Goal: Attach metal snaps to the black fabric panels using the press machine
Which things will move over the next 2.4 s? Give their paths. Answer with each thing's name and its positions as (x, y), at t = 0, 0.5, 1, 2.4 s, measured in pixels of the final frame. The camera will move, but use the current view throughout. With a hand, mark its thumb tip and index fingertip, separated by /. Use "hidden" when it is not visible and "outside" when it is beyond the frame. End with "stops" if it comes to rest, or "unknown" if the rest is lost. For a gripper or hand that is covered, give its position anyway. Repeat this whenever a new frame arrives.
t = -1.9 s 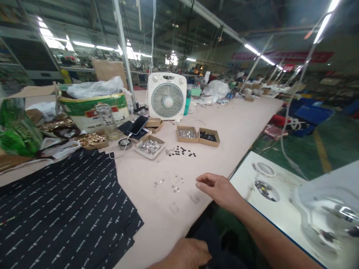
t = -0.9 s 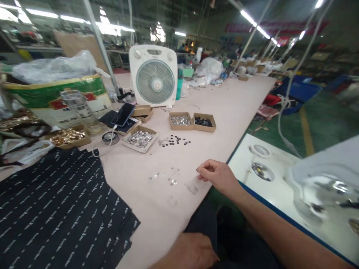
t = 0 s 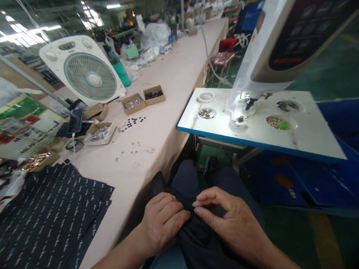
black printed fabric panel: (196, 239) (197, 239) (201, 230) (205, 222)
left hand: (183, 220)/(190, 215) (185, 222)/(192, 217) (182, 218)/(193, 216) (201, 223)/(191, 220)
right hand: (198, 208)/(196, 203) (197, 212)/(193, 208) (209, 234)/(191, 197) (202, 214)/(193, 197)

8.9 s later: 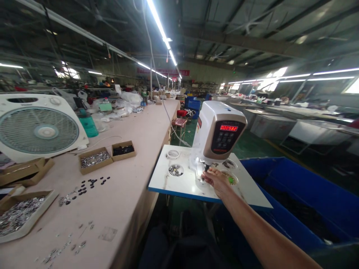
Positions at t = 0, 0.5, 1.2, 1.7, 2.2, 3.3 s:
black printed fabric panel: hidden hidden (210, 255) (210, 228) (205, 207) (204, 206)
right hand: (202, 171)/(207, 169) (203, 171)/(207, 166) (213, 247)/(210, 243) (214, 194)/(215, 204) (209, 182)/(209, 185) (206, 172)/(203, 172)

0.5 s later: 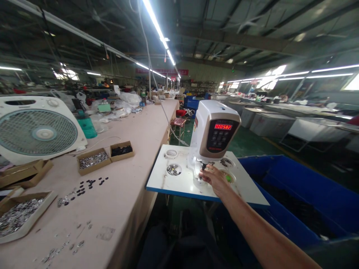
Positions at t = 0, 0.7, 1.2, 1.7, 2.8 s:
black printed fabric panel: hidden (206, 252) (206, 226) (202, 206) (202, 204)
right hand: (200, 170)/(204, 165) (208, 244)/(205, 240) (210, 192)/(211, 202) (206, 181)/(206, 184) (203, 171)/(201, 171)

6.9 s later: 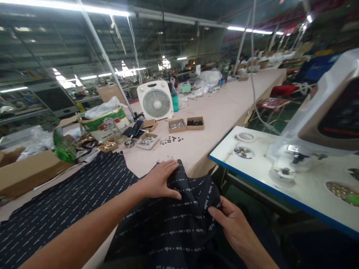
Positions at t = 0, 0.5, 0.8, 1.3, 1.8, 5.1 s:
black printed fabric panel: (168, 224) (211, 233) (211, 235) (206, 236) (196, 229) (196, 196)
left hand: (179, 198)/(180, 164) (194, 193)/(197, 190) (201, 192)/(213, 196) (199, 196)/(205, 200) (202, 197)/(204, 196) (191, 211)/(186, 210)
right hand: (209, 207)/(203, 197) (268, 217)/(267, 205) (216, 212)/(214, 188) (212, 192)/(214, 197) (201, 203)/(201, 193) (186, 147)/(187, 150)

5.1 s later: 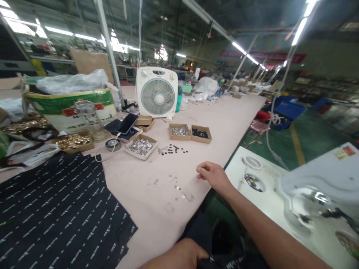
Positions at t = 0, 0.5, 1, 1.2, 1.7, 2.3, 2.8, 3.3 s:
black printed fabric panel: (219, 258) outside outside outside outside outside outside outside
small black snap cap: (197, 170) outside outside outside hidden hidden hidden hidden
right hand: (198, 169)/(197, 171) outside outside outside outside outside outside outside

